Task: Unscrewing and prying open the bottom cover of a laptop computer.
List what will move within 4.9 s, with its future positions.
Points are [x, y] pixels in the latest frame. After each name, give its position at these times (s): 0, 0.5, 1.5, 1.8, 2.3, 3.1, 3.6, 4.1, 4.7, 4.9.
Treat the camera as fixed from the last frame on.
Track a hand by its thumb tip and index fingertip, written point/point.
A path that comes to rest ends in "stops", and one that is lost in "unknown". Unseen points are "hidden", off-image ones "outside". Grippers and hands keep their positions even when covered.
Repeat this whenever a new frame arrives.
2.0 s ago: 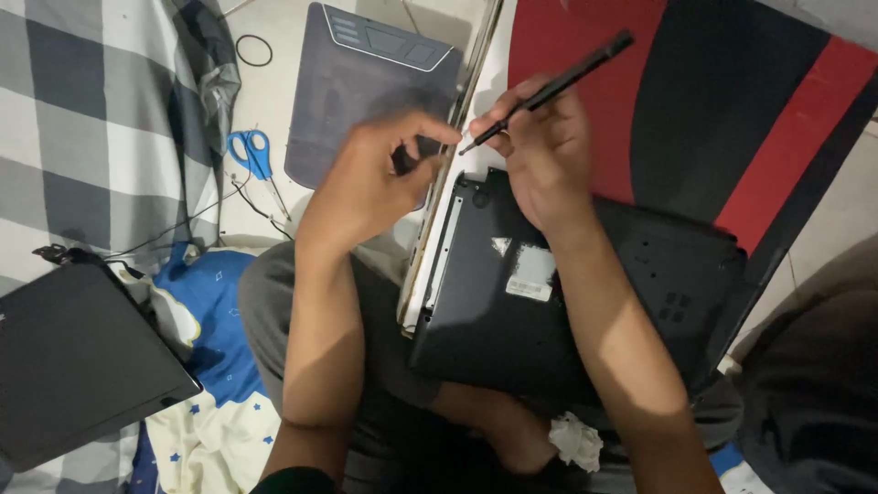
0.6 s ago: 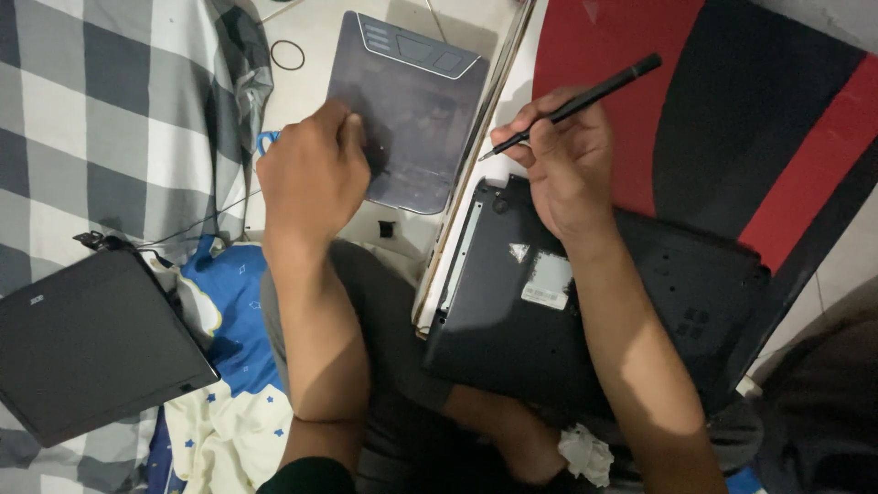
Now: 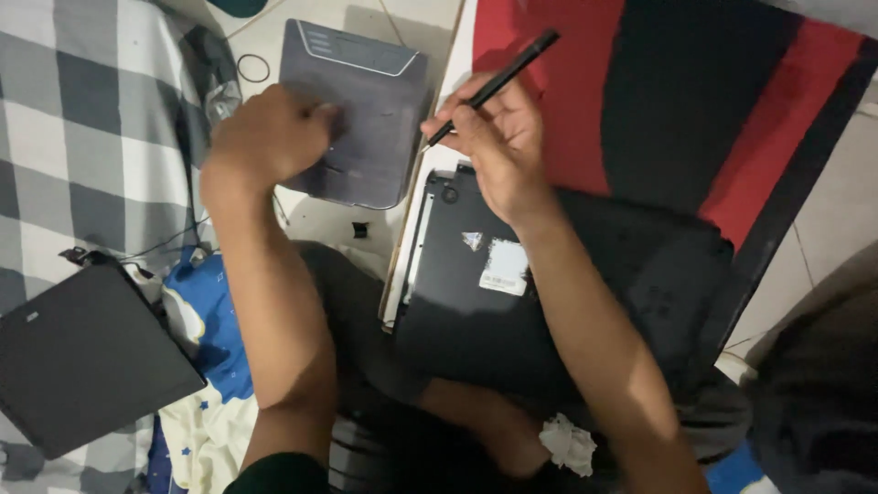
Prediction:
black precision screwdriver: [492, 86] [467, 125] hidden hidden hidden hidden hidden hidden [487, 142] [477, 132]
left hand: [333, 110]/[319, 144] [355, 62]/[381, 57] [445, 163]/[482, 174] [437, 151]/[454, 162] [449, 182]/[461, 187] [454, 162]/[480, 158] [454, 175]/[465, 178] [453, 166]/[455, 147] [432, 111]/[458, 81] [425, 110]/[438, 81]
right hand: [458, 110]/[459, 100] [440, 160]/[440, 158] [448, 192]/[450, 168] [441, 177]/[435, 165] [444, 182]/[461, 189] [434, 186]/[451, 184] [442, 183]/[445, 183] [440, 186]/[437, 168] [466, 153]/[459, 152] [454, 146]/[443, 154]

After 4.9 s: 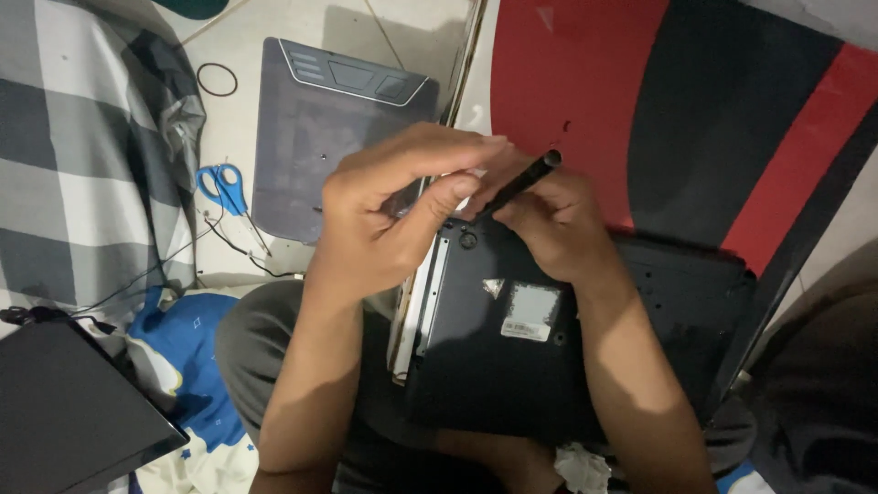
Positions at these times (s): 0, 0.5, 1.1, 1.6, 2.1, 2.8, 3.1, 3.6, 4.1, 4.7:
black precision screwdriver: [517, 187] [492, 206] [491, 210] [502, 205] [493, 211] [497, 211] [488, 224] [492, 227] [499, 226] [490, 228]
left hand: [473, 182]/[490, 147] [488, 192]/[501, 161] [475, 186]/[486, 155] [472, 184]/[483, 155] [499, 236]/[521, 176] [520, 240]/[525, 194] [514, 250]/[503, 220] [524, 282]/[519, 206] [500, 244]/[504, 192] [494, 252]/[503, 198]
right hand: [493, 205]/[474, 208] [478, 216]/[467, 221] [475, 213]/[464, 225] [484, 212]/[470, 222] [479, 224]/[463, 220] [480, 233]/[466, 205] [473, 236]/[454, 204] [475, 249]/[466, 211] [475, 239]/[465, 220] [470, 242]/[465, 225]

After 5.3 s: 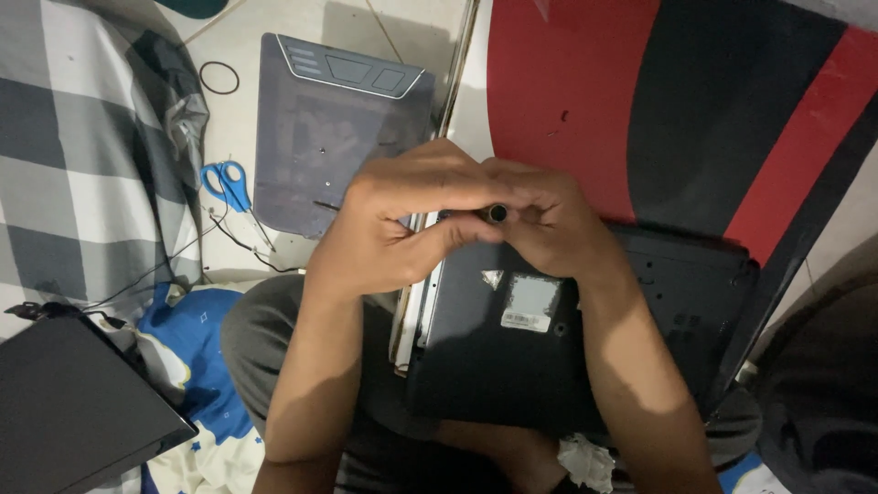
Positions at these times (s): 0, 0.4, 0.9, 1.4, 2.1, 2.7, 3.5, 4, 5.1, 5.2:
black precision screwdriver: [491, 214] [480, 239] [484, 241] [495, 234] [483, 234] [486, 239] [485, 226] [484, 212] [492, 221] [490, 223]
left hand: [507, 232]/[518, 198] [499, 251]/[512, 228] [496, 256]/[511, 229] [480, 266]/[503, 202] [472, 242]/[497, 194] [497, 256]/[500, 227] [502, 262]/[508, 214] [480, 219]/[515, 202] [485, 222]/[522, 213] [481, 221]/[518, 215]
right hand: [491, 211]/[449, 193] [473, 222]/[460, 234] [466, 247]/[462, 225] [470, 248]/[466, 217] [469, 238]/[462, 215] [472, 226]/[463, 222] [470, 241]/[468, 212] [470, 232]/[469, 201] [469, 233]/[466, 207] [468, 234]/[468, 211]

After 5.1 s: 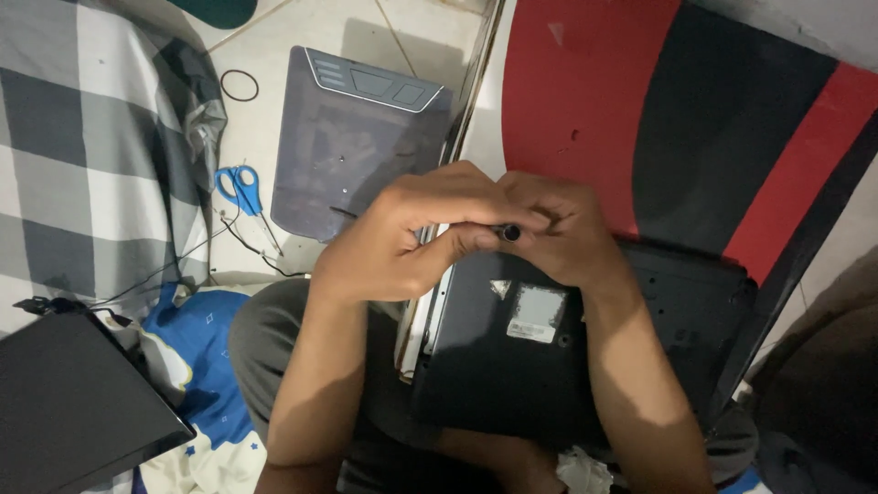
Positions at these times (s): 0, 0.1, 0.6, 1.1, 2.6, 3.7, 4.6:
left hand: [502, 231]/[538, 224] [497, 231]/[535, 226] [497, 234]/[523, 208] [494, 233]/[518, 206] [512, 266]/[524, 216] [509, 237]/[531, 228] [464, 231]/[526, 248]

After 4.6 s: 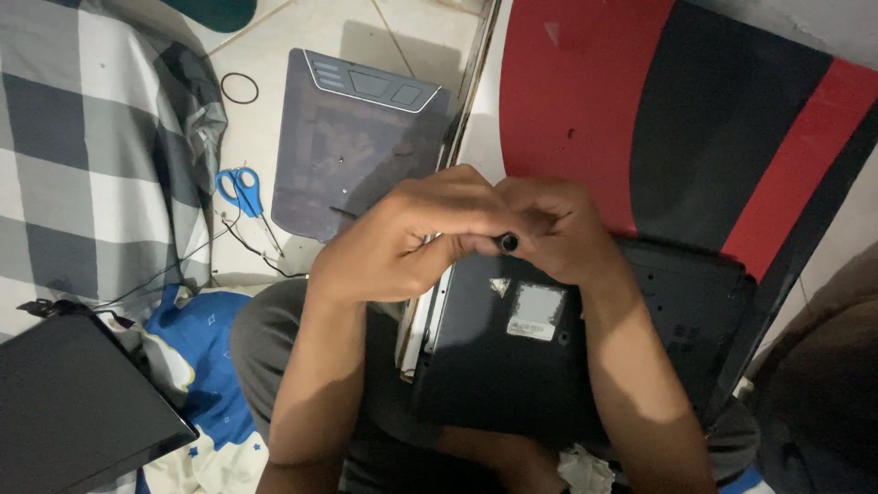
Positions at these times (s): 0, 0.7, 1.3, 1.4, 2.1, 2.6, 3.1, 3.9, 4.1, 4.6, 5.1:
black precision screwdriver: [506, 242] [513, 242] [514, 235] [510, 235] [622, 396] [613, 492] [675, 457] hidden hidden hidden hidden
black laptop base with stickers: [580, 333] [580, 333] [580, 333] [580, 333] [580, 333] [568, 332] [565, 267] [774, 367] [782, 458] [564, 415] outside
left hand: [464, 228]/[526, 244] [511, 245]/[541, 231] [500, 228]/[530, 206] [490, 217]/[518, 194] [457, 357]/[464, 340] [423, 334]/[461, 324] [494, 189]/[465, 178] [582, 329]/[583, 299] [572, 322]/[597, 288] [569, 376]/[560, 353] [548, 244]/[584, 221]
right hand: [482, 240]/[476, 221] [495, 225]/[484, 226] [480, 245]/[478, 216] [484, 246]/[483, 211] [594, 418]/[627, 377] [630, 464]/[635, 472] [667, 427]/[680, 417] outside outside outside outside

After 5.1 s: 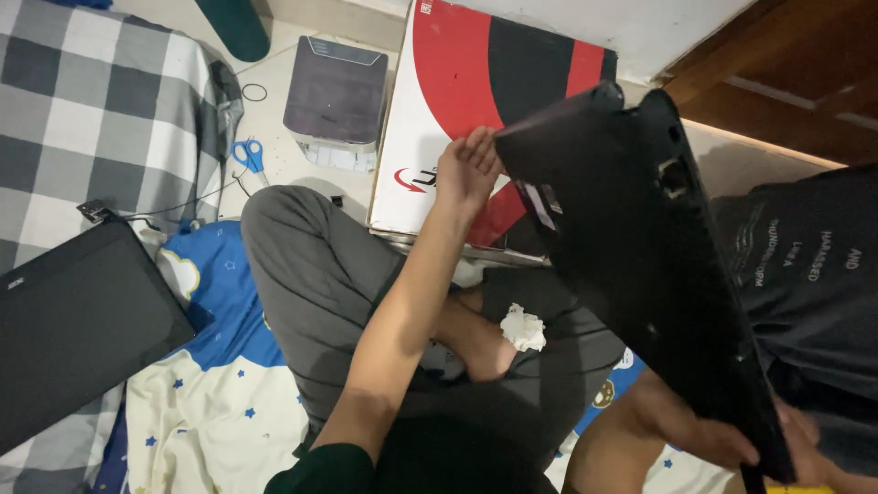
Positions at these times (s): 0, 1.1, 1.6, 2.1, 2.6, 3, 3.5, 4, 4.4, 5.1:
black precision screwdriver: hidden hidden hidden hidden hidden [563, 206] [518, 163] [524, 151] stops
black laptop base with stickers: [652, 254] [680, 278] [532, 291] [531, 285] [532, 245] [532, 240] [535, 237] [538, 235] [539, 235] [537, 246]
left hand: [464, 137]/[482, 124] [373, 135]/[383, 133] [438, 185]/[455, 183] [427, 185]/[455, 156] [437, 178]/[448, 160] [439, 166]/[445, 161] [437, 172]/[453, 148] [436, 170]/[454, 149] [438, 178]/[449, 161] [431, 185]/[417, 170]
right hand: [791, 414]/[772, 382] [691, 348]/[756, 348] [644, 300]/[625, 285] [602, 316]/[618, 296] [642, 323]/[641, 352] [584, 201]/[559, 206] [549, 158]/[523, 164] [544, 147]/[526, 153] [547, 159]/[521, 163] [538, 151]/[515, 155]

